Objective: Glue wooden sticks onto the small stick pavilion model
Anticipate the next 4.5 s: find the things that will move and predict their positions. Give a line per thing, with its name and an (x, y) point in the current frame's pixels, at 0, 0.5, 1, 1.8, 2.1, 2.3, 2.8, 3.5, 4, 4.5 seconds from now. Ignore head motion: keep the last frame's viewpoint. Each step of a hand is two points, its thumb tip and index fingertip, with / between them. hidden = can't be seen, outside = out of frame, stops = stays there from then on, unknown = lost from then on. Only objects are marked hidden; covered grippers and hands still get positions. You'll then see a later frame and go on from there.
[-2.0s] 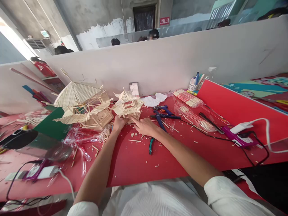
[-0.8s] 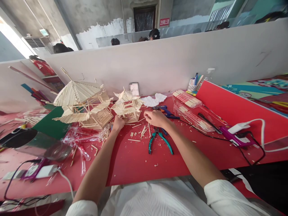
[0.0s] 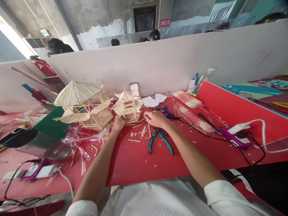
left hand: (132, 118)/(130, 117) (133, 118)/(130, 117) (125, 125)/(122, 124) (135, 126)/(135, 127) (136, 128)/(134, 129) (137, 127)/(134, 129) (138, 126)/(136, 128) (139, 127)/(139, 131) (126, 123)/(123, 126) (117, 111)/(116, 115)
right hand: (147, 117)/(145, 119) (147, 117)/(146, 118) (144, 124)/(142, 126) (137, 132)/(135, 133) (138, 131)/(135, 132) (139, 130)/(135, 131) (140, 130)/(136, 131) (139, 132)/(136, 133) (141, 116)/(141, 118) (142, 114)/(137, 110)

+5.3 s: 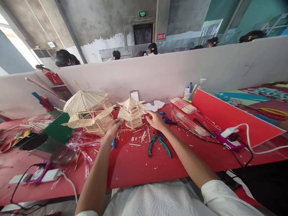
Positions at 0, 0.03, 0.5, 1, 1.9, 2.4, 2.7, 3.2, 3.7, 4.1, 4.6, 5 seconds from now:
left hand: (125, 119)/(124, 122) (125, 119)/(124, 122) (120, 117)/(118, 119) (122, 122)/(121, 121) (131, 122)/(127, 124) (131, 122)/(127, 125) (131, 121)/(127, 124) (124, 125)/(124, 125) (121, 130)/(124, 130) (123, 130)/(124, 130) (126, 132)/(126, 133) (128, 137)/(131, 135)
right hand: (147, 117)/(143, 111) (147, 117)/(143, 111) (144, 119)/(138, 114) (144, 120)/(137, 114) (144, 120)/(137, 114) (144, 120)/(138, 114) (144, 120)/(137, 113) (149, 115)/(149, 113) (150, 121)/(147, 119) (146, 125)/(144, 126) (142, 129)/(140, 131) (141, 135)/(139, 136)

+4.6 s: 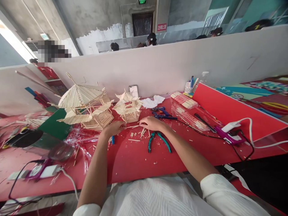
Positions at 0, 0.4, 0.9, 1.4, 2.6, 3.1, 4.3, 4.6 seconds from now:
left hand: (125, 128)/(125, 129) (127, 132)/(130, 131) (130, 135)/(132, 132) (133, 127)/(133, 126) (129, 123)/(126, 124) stops
right hand: (141, 125)/(140, 127) (140, 130)/(138, 131) (139, 132)/(138, 134) (139, 126)/(135, 126) (142, 123)/(140, 126) (142, 123)/(141, 125) (158, 113)/(158, 113) (162, 110)/(163, 109)

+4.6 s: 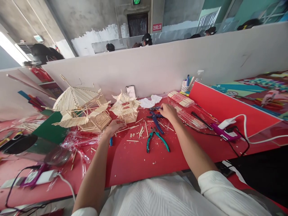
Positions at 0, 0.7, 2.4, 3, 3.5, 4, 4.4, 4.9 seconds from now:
blue hot glue gun: (157, 109) (157, 102) (140, 100) (129, 105) (130, 103) (128, 101) (131, 103) (132, 104)
left hand: (128, 125)/(124, 123) (128, 124)/(125, 125) (135, 126)/(137, 126) unknown
right hand: (160, 109)/(161, 109) (162, 105)/(163, 104) (148, 117)/(151, 118) (146, 120)/(149, 121) (144, 121)/(148, 121) (138, 122)/(140, 121) stops

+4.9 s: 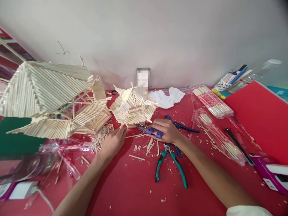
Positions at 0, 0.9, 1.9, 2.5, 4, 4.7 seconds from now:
right hand: (148, 134)/(150, 131) (143, 134)/(146, 129) (143, 132)/(147, 129) (143, 133)/(146, 128) (144, 132)/(144, 128) (143, 133)/(142, 127)

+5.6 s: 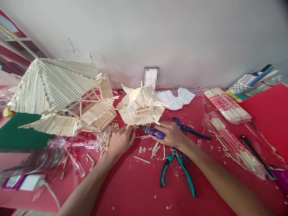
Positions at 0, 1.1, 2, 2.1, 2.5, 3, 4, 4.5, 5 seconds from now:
blue hot glue gun: (154, 132) (155, 132) (154, 132) (154, 132) (154, 132) (155, 132) (153, 135) (187, 126) (184, 115)
right hand: (150, 134)/(150, 129) (151, 133)/(153, 131) (149, 134)/(151, 128) (149, 133)/(152, 129) (150, 133)/(151, 129) (150, 134)/(154, 131) (150, 136)/(155, 135) (183, 135)/(183, 131) (183, 123)/(190, 125)

